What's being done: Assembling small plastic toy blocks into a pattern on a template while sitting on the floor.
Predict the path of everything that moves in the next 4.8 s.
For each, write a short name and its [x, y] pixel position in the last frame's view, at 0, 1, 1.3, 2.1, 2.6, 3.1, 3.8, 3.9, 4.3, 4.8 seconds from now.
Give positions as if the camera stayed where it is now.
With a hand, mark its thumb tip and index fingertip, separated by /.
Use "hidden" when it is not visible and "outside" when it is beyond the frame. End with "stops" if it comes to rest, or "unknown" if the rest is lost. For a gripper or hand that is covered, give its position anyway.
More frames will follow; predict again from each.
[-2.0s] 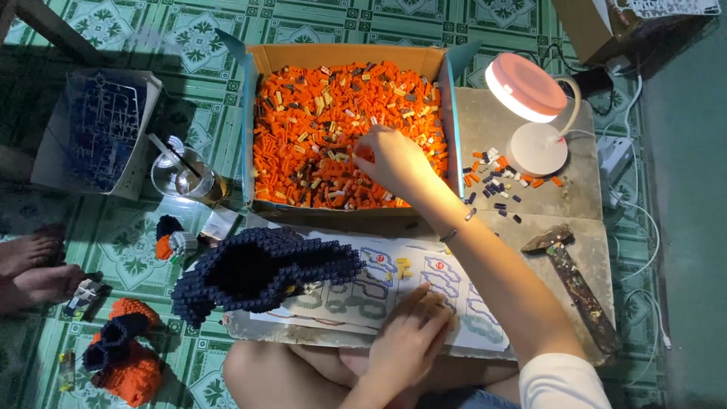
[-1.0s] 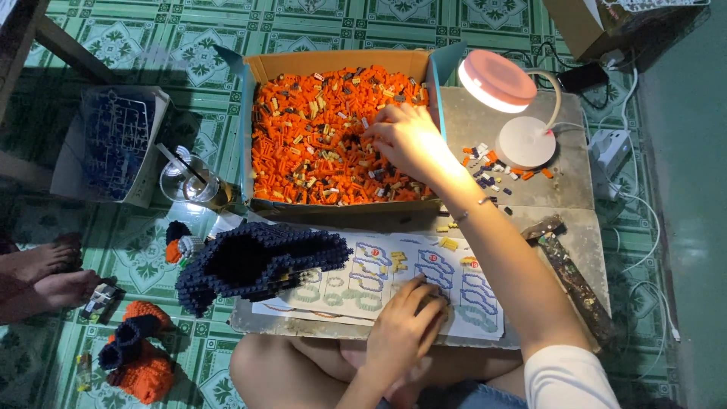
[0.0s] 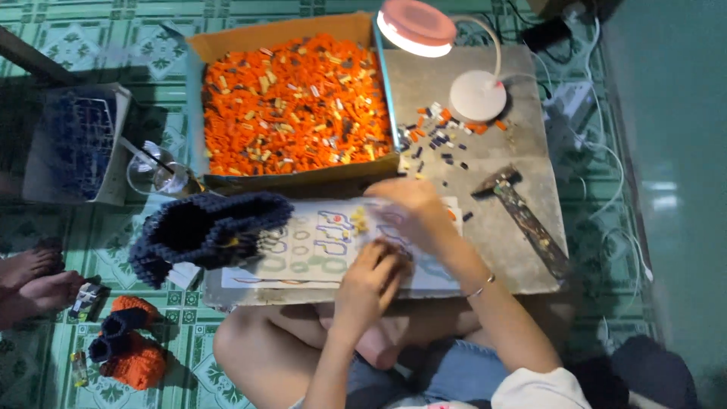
yellow block assembly: hidden [408, 259] [409, 257] [407, 255] [407, 254] [399, 252] [403, 250] [397, 249] stops
left hand: [400, 271]/[400, 258] [410, 267]/[406, 254] [409, 265]/[408, 253] [407, 261]/[406, 243] [406, 261]/[404, 246] [393, 264]/[395, 241] [400, 263]/[400, 240] [396, 285]/[386, 260] [240, 324]/[220, 321] [326, 364]/[325, 344]
right hand: [369, 209]/[369, 193] [448, 212]/[447, 205] [449, 238]/[446, 226] [429, 225]/[431, 200] [430, 238]/[434, 205] [435, 248]/[435, 228] [436, 248]/[431, 223] [436, 247]/[433, 223] [434, 249]/[437, 225] [435, 248]/[440, 225]

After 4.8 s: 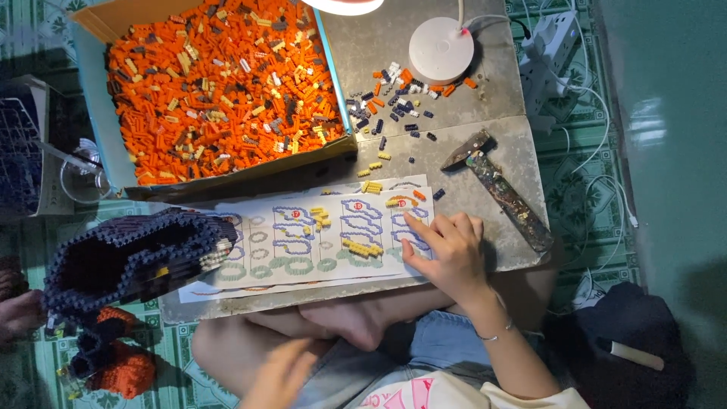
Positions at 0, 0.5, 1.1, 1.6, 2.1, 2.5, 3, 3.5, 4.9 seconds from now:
left hand: [310, 362]/[308, 341] [364, 264]/[360, 243] [366, 262]/[364, 244] [368, 260]/[365, 250] [370, 264]/[363, 254] [369, 264]/[362, 256] [362, 262]/[363, 253] [364, 261]/[366, 251] [364, 261]/[365, 243]
right hand: [405, 241]/[408, 217] [405, 243]/[401, 215] [405, 243]/[404, 216] [405, 242]/[404, 221] [406, 241]/[402, 222] [404, 213]/[399, 204] [393, 239]/[386, 235] [409, 240]/[400, 224] [413, 237]/[407, 212]

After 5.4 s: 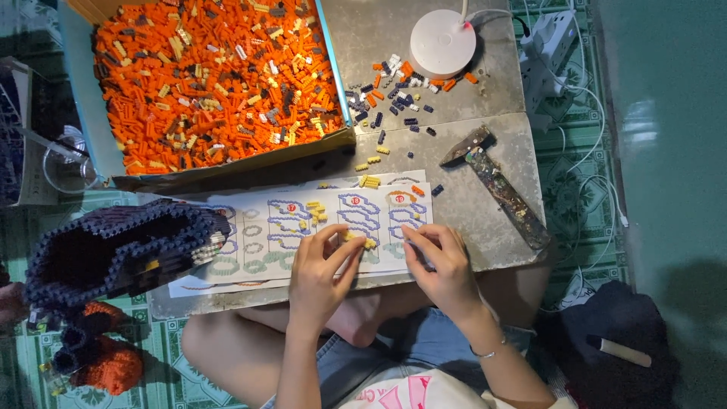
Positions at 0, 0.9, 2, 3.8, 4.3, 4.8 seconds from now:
yellow block assembly: [363, 240] [353, 235] [358, 243] [354, 241] [370, 244] [373, 229]
left hand: [359, 253]/[364, 241] [355, 256]/[364, 241] [364, 254]/[355, 236] [362, 255]/[354, 237] [365, 254]/[372, 241] [368, 245]/[371, 223]
right hand: [407, 246]/[403, 231] [394, 254]/[388, 252] [373, 253]/[370, 256] [369, 254]/[364, 253] unknown

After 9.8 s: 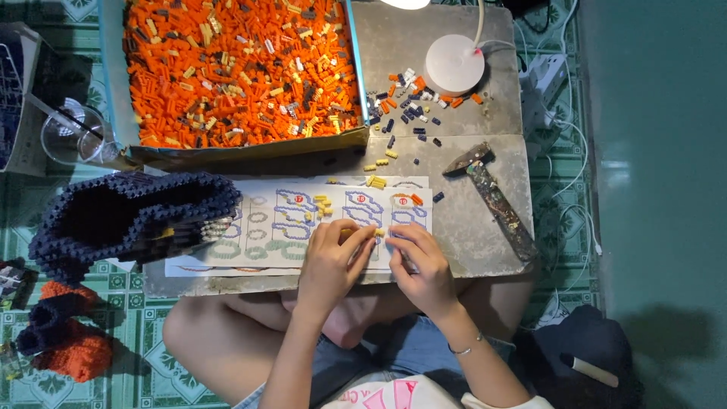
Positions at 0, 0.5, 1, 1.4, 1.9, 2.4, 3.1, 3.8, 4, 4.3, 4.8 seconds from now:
yellow block assembly: [379, 232] [373, 239] [375, 241] [376, 242] [378, 250] [359, 231] [370, 233] stops
left hand: [372, 244]/[373, 230] [367, 247]/[371, 233] [366, 248]/[372, 234] [368, 250]/[375, 235] [382, 259]/[378, 244] [380, 260]/[383, 247] [375, 259]/[375, 235] [374, 257]/[353, 201] stops
right hand: [393, 249]/[386, 241] [400, 234]/[389, 224] [375, 189]/[380, 173] [378, 188]/[380, 176] [427, 231]/[420, 224] [416, 252]/[404, 244] [391, 259]/[389, 256] stops

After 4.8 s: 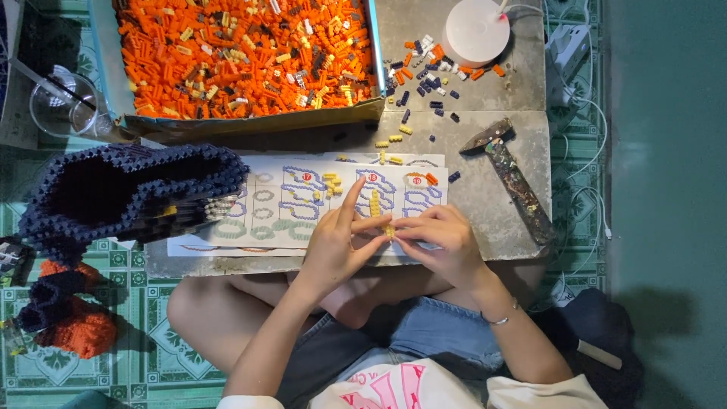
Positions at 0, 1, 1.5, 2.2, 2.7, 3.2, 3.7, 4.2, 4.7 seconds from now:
yellow block assembly: [379, 214] [378, 206] [355, 201] [351, 198] [378, 213] stops
left hand: [387, 239]/[367, 180] [386, 238]/[371, 178] [382, 236]/[395, 222] [387, 230]/[390, 219] [387, 233]/[387, 205] [390, 233]/[385, 216] stops
right hand: [400, 236]/[398, 236] [393, 246]/[387, 236] [466, 167]/[450, 149] [429, 197]/[429, 191] [408, 237]/[408, 227] [416, 235]/[407, 234] [408, 228]/[404, 220] [406, 231]/[400, 222] [404, 233]/[399, 229]

